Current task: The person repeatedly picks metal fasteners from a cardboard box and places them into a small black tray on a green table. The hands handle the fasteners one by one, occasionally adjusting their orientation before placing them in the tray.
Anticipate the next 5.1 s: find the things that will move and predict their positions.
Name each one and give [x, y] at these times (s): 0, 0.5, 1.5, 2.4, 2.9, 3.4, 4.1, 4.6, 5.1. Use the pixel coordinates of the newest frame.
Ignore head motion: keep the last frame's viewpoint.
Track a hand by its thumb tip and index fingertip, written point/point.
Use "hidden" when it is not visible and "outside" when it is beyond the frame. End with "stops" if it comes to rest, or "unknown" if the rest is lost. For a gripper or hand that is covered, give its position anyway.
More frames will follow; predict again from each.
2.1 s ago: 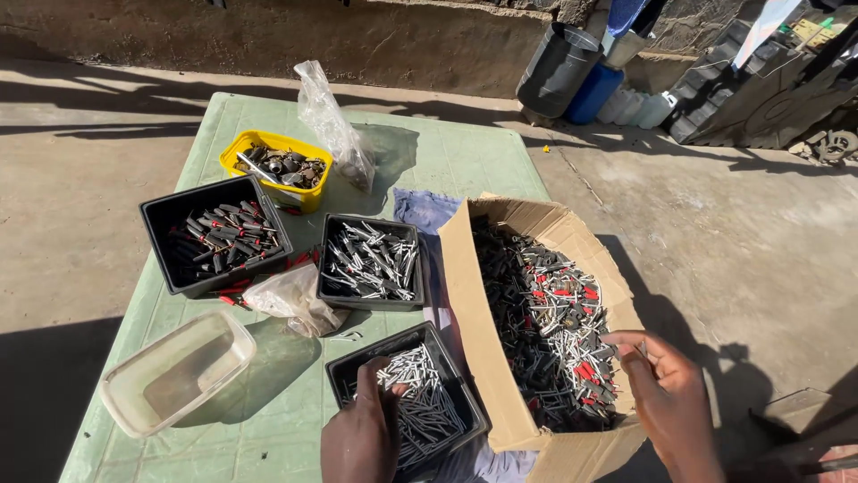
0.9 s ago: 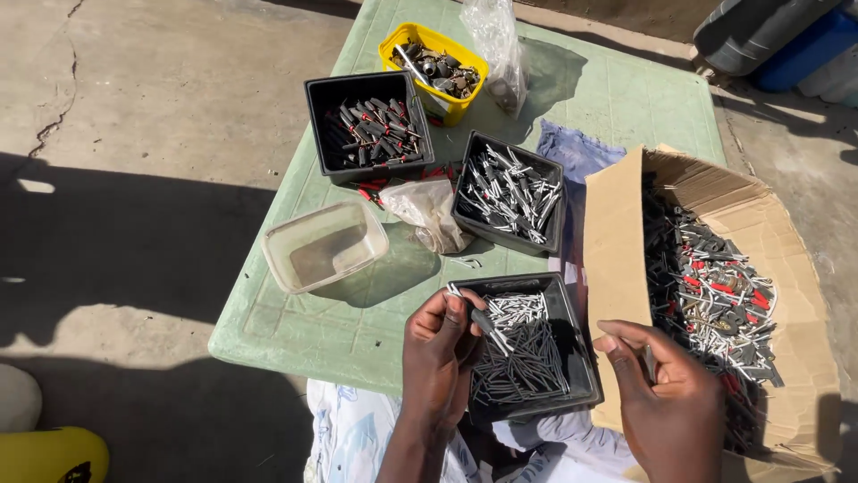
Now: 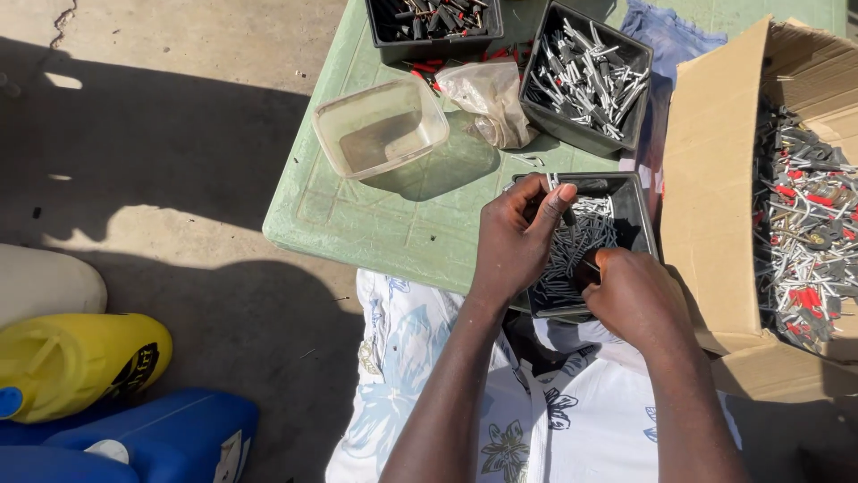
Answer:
black sleeve with silver pins: [554, 186] [560, 190] [557, 187] [576, 182] [587, 207] [599, 215] [592, 224] [594, 227] [601, 224]
thin grey metal tool: hidden hidden [638, 266] [667, 271] [668, 300] [678, 308] [682, 316] [658, 309] [669, 301]
silver metal pin: hidden hidden hidden [635, 217] [616, 247] [627, 249] [623, 259] [611, 261] [619, 262]
left hand: [570, 186]/[557, 221] [577, 189]/[563, 226] [571, 181]/[570, 213] [583, 178]/[590, 205] [585, 182]/[597, 209] [594, 191]/[611, 217] [586, 194]/[599, 227] [592, 189]/[601, 228] [597, 190]/[626, 224]
right hand: [595, 287]/[606, 291] [594, 293]/[606, 294] [616, 272]/[616, 262] [637, 255]/[634, 240] [641, 263]/[633, 261] [655, 261]/[646, 261] [660, 267]/[640, 279] [628, 272]/[620, 266] [636, 280]/[621, 260]

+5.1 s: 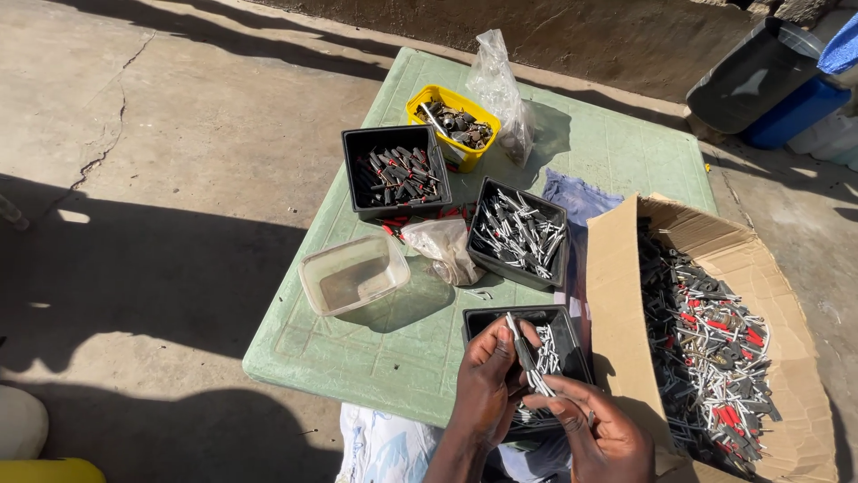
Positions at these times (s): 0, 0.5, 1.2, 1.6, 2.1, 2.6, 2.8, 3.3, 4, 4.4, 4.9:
black sleeve with silver pins: [523, 352] [519, 355] [520, 353] [526, 345] [526, 343] [523, 346] [528, 342] [534, 354] [501, 334] [516, 278] hidden
thin grey metal tool: [587, 417] [590, 417] [587, 409] [590, 405] [587, 408] [592, 406] [596, 406] [600, 413] [571, 330] [559, 294] [632, 348]
left hand: [511, 326]/[538, 352] [516, 324]/[525, 357] [515, 331]/[529, 360] [528, 336]/[535, 366] [530, 336]/[540, 365] [535, 345]/[545, 373] [537, 350]/[549, 370] [547, 359]/[550, 381] [511, 345]/[524, 339] [491, 330]/[504, 299] [492, 326]/[506, 308]
right hand: [557, 399]/[548, 381] [551, 399]/[543, 391] [551, 386]/[548, 370] [548, 384]/[548, 369] [541, 385]/[549, 368] [547, 384]/[554, 379] [549, 387]/[554, 381] [556, 393]/[558, 384] unknown

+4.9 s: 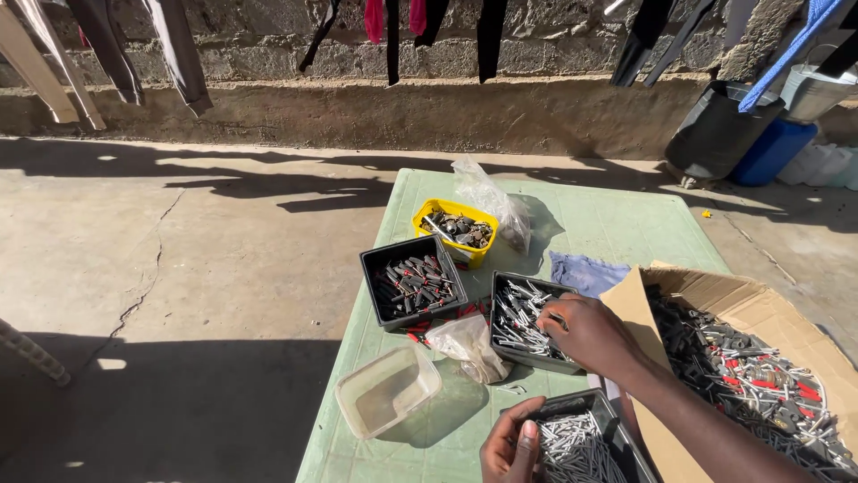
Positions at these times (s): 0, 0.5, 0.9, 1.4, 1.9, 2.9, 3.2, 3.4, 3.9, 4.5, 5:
thin grey metal tool: [681, 422] outside [840, 433] hidden hidden hidden hidden hidden hidden hidden [846, 399]
left hand: [534, 418]/[544, 397] [540, 439]/[544, 405] [552, 449]/[554, 420] [569, 446]/[555, 429] [570, 446]/[557, 431] [565, 442]/[561, 436] [565, 441]/[561, 435] [564, 444]/[562, 437] [548, 474]/[556, 430] [574, 459]/[556, 439] [578, 461]/[560, 443]
right hand: [547, 322]/[547, 325] [773, 470]/[740, 460] [814, 428]/[783, 417] [697, 350]/[677, 311] [700, 349]/[688, 334] [702, 364]/[697, 364] [703, 376]/[688, 359] [710, 380]/[707, 381] [767, 466]/[772, 429] [750, 401]/[750, 380] [795, 389]/[803, 400]

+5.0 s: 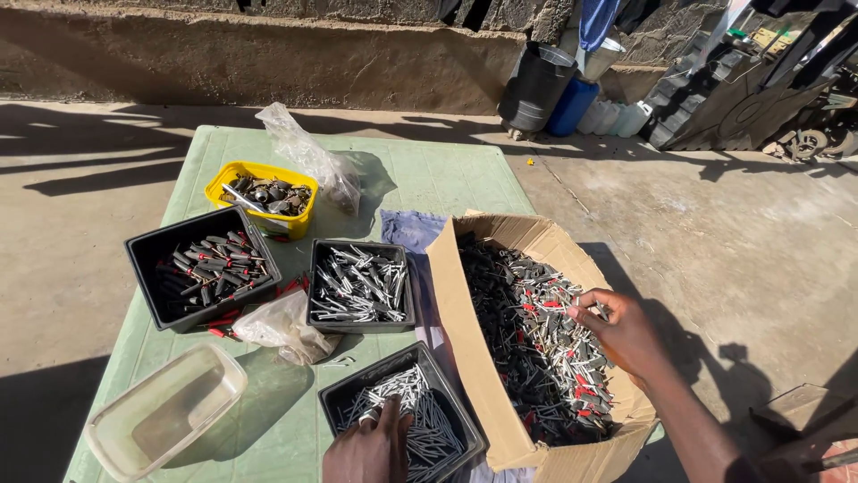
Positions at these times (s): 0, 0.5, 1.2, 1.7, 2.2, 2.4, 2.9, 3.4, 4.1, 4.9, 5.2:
thin grey metal tool: [599, 310] [604, 369] [609, 396] hidden hidden hidden hidden hidden hidden hidden hidden
silver metal pin: [558, 310] [568, 368] [555, 376] [401, 414] hidden hidden hidden hidden hidden hidden hidden
left hand: [409, 418]/[393, 406] [416, 421]/[406, 397] [451, 436]/[442, 405] [417, 413]/[419, 434] [415, 421]/[392, 436] stops
right hand: [568, 310]/[574, 317] [568, 380]/[578, 383] [579, 391]/[571, 401] [540, 429]/[503, 410] [624, 394]/[596, 388] [618, 400]/[599, 397] [586, 412]/[594, 415] [597, 415]/[592, 427] [593, 411]/[596, 420] [591, 413]/[605, 422] [597, 375]/[622, 385]

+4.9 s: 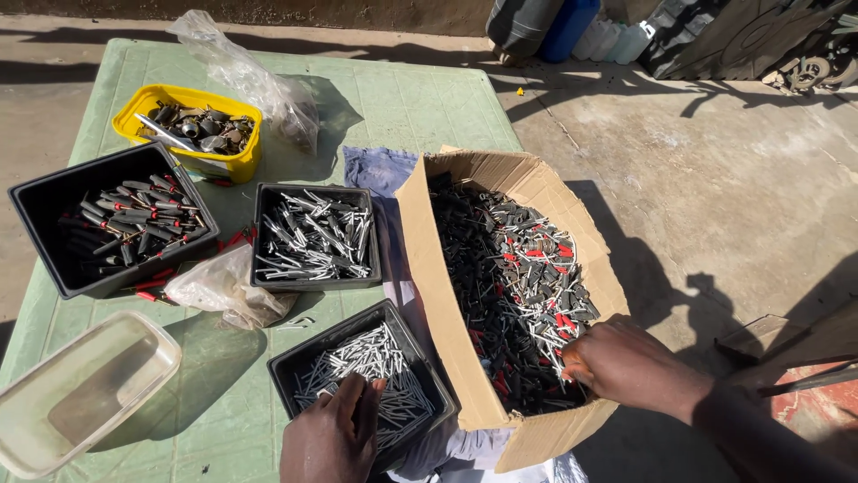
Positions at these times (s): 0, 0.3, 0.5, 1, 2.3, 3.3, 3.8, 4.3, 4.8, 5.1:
thin grey metal tool: hidden hidden hidden hidden [469, 352] hidden hidden [479, 429] [455, 436] [443, 435]
black sleeve with silver pins: hidden hidden hidden hidden [429, 395] [322, 399] [324, 399] [343, 390] [333, 398] [334, 404]
silver metal pin: hidden hidden hidden hidden hidden hidden [560, 313] [416, 406] [400, 420] [399, 425]
left hand: [381, 387]/[358, 408] [380, 388]/[358, 409] [379, 387]/[356, 409] [379, 386]/[356, 408] [394, 383]/[418, 364] [304, 371]/[330, 387] [308, 371]/[333, 387] [319, 373]/[347, 386] [309, 383]/[345, 400] [309, 393]/[347, 407]
right hand: [571, 373]/[585, 382] [580, 331]/[606, 341] [584, 330]/[603, 339] [618, 316]/[616, 324] [442, 398]/[463, 386] [558, 326]/[549, 311] [569, 324]/[573, 318] [444, 428]/[449, 446] [419, 444]/[436, 438] [417, 448]/[430, 468]

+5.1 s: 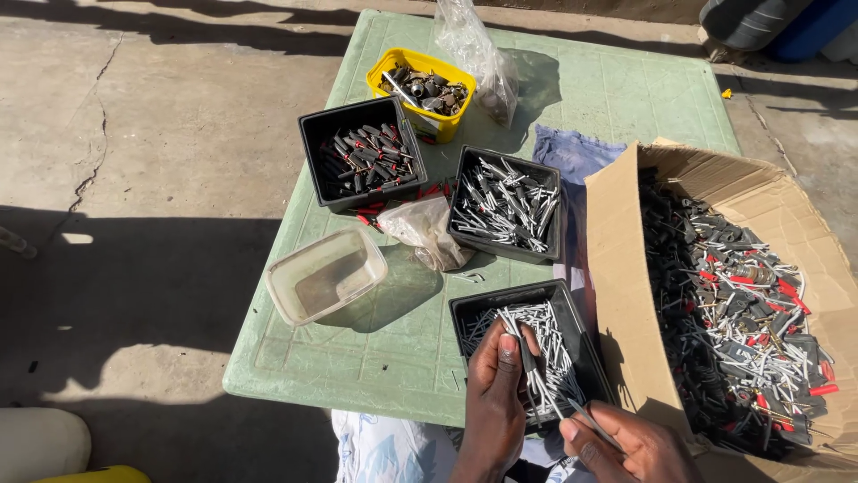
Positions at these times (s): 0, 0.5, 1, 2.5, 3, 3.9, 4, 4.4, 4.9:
thin grey metal tool: [595, 427] [588, 424] [581, 402] [604, 406] [556, 254] [731, 400] [698, 421] [655, 384] [846, 396]
black sleeve with silver pins: [524, 353] [530, 360] [534, 362] [547, 370] [531, 273] hidden hidden hidden hidden
silver metal pin: hidden hidden hidden [511, 359] [508, 364] [503, 373] [510, 376] [483, 354] [477, 347]
small black sleeve: hidden hidden hidden hidden hidden [518, 374] [530, 374] [497, 355] [493, 354]
left hand: [508, 335]/[532, 361] [512, 340]/[541, 368] [514, 338]/[539, 369] [534, 341]/[531, 366] [474, 322]/[506, 306] [463, 326]/[503, 300] [467, 327]/[510, 298] [428, 325]/[472, 286] [486, 337]/[486, 288]
right hand: [565, 428]/[574, 452] [553, 410]/[551, 440] [547, 391]/[536, 379] [557, 392]/[562, 367] [521, 270]/[537, 283] [693, 404]/[649, 390] [655, 414]/[626, 402] [632, 382]/[594, 379] [808, 381]/[776, 364]

